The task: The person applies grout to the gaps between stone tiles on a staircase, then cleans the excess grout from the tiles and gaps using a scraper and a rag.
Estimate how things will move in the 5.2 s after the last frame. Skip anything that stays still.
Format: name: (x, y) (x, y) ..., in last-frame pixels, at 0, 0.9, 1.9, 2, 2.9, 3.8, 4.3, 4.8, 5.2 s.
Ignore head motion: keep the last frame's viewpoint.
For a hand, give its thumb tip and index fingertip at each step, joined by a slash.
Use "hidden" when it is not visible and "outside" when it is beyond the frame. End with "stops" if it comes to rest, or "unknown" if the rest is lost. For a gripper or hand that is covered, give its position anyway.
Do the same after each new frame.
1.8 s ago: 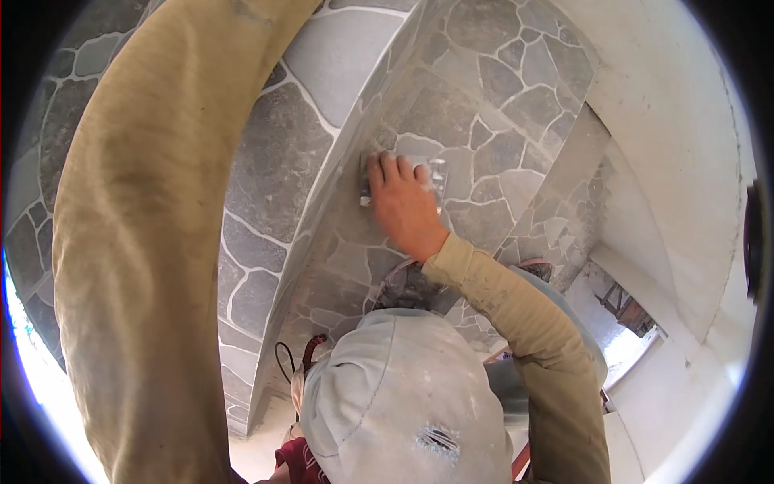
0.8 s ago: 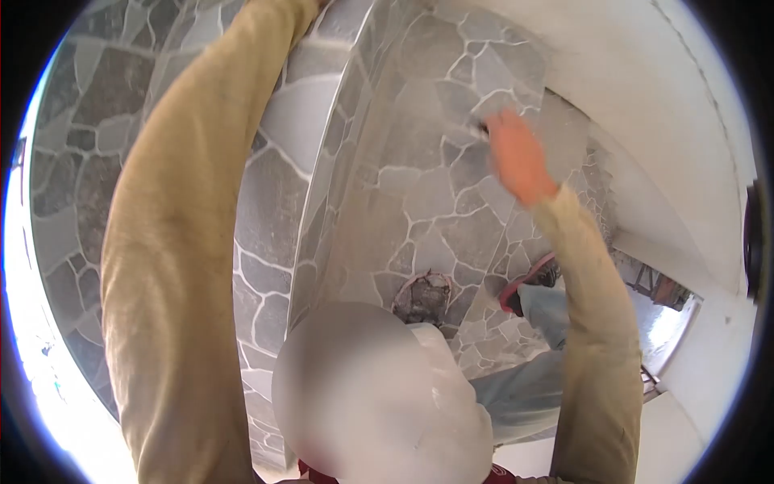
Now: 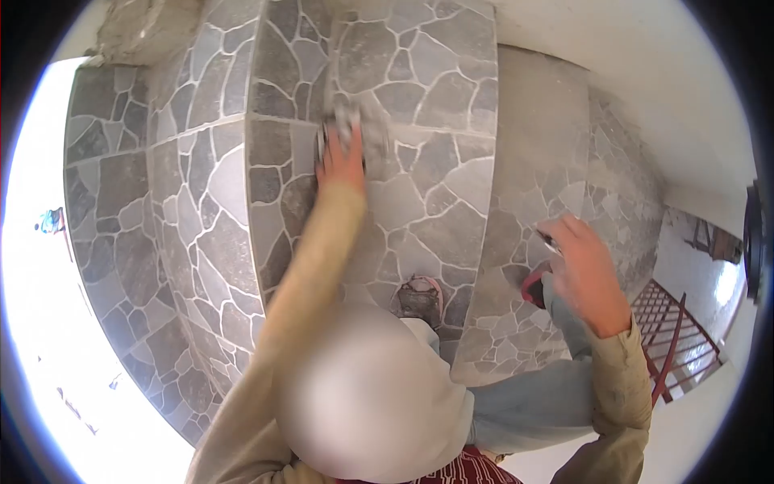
black rectangular scraper: (548, 240) (618, 183) (614, 191) (611, 184) (505, 131) (478, 102) (481, 82) (415, 188) (451, 119)
black and white striped rag: (351, 136) (500, 139) (480, 77) (511, 168) (388, 210) (202, 116) (205, 126) (208, 133) (209, 102)
left hand: (348, 169)/(353, 128) (477, 141)/(485, 121) (471, 101)/(481, 71) (501, 176)/(520, 165) (369, 225)/(371, 200) (175, 129)/(181, 102) (186, 122)/(188, 97) (178, 124)/(185, 105) (180, 120)/(184, 91)
right hand: (561, 259)/(549, 237) (623, 197)/(630, 177) (621, 210)/(626, 199) (619, 203)/(622, 188) (519, 146)/(517, 135) (483, 101)/(472, 78) (480, 96)/(478, 73) (435, 207)/(422, 188) (452, 149)/(455, 137)

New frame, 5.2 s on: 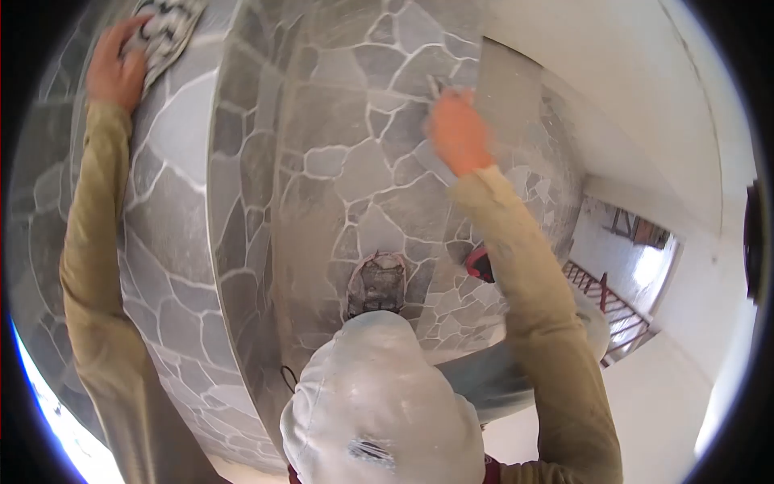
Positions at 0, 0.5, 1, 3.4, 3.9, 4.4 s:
black rectangular scraper: (438, 88) (436, 66) (422, 83) hidden hidden (403, 83)
right hand: (435, 118)/(438, 107) (432, 85)/(444, 77) (430, 99)/(439, 91) unknown

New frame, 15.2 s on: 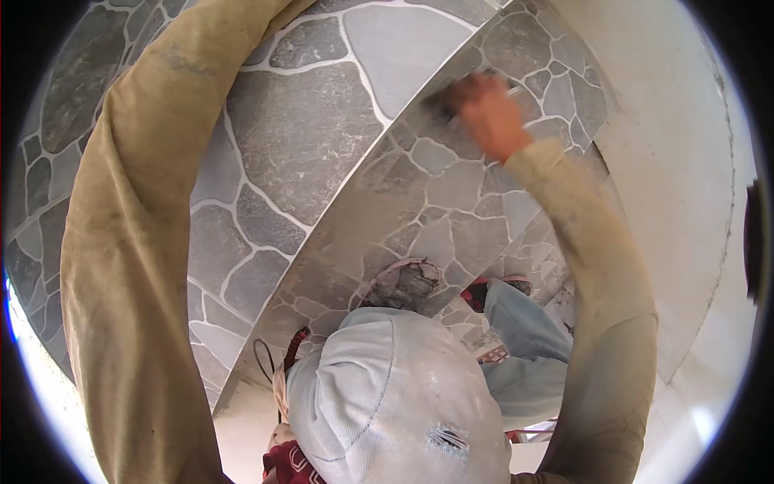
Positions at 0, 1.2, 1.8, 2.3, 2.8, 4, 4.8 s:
black rectangular scraper: hidden hidden hidden (464, 116) (452, 127) (451, 107) (485, 63)

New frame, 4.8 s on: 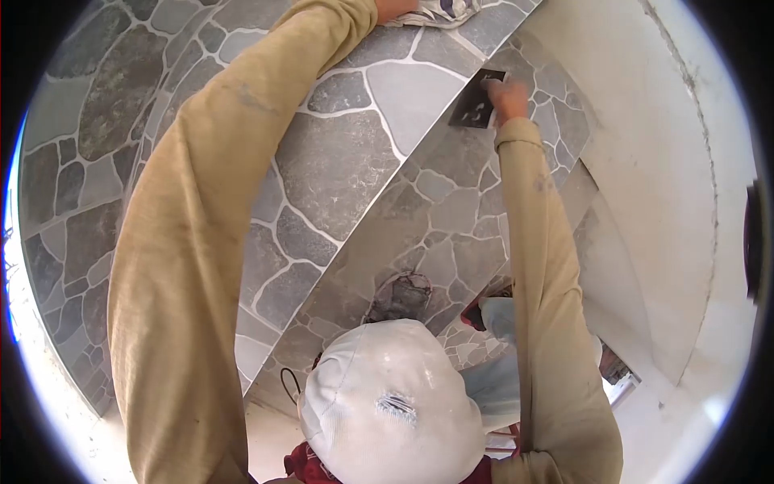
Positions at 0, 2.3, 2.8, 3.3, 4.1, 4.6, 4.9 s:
black rectangular scraper: (476, 99) (465, 128) (450, 181) (445, 196) (469, 96) (421, 168) (495, 141)
black and white striped rag: (440, 11) outside outside outside outside outside (446, 1)
right hand: (485, 80)/(497, 90) (476, 135)/(472, 129) (446, 164)/(448, 154) (436, 176)/(443, 160) (478, 101)/(480, 101) (429, 175)/(428, 173) (490, 130)/(496, 120)

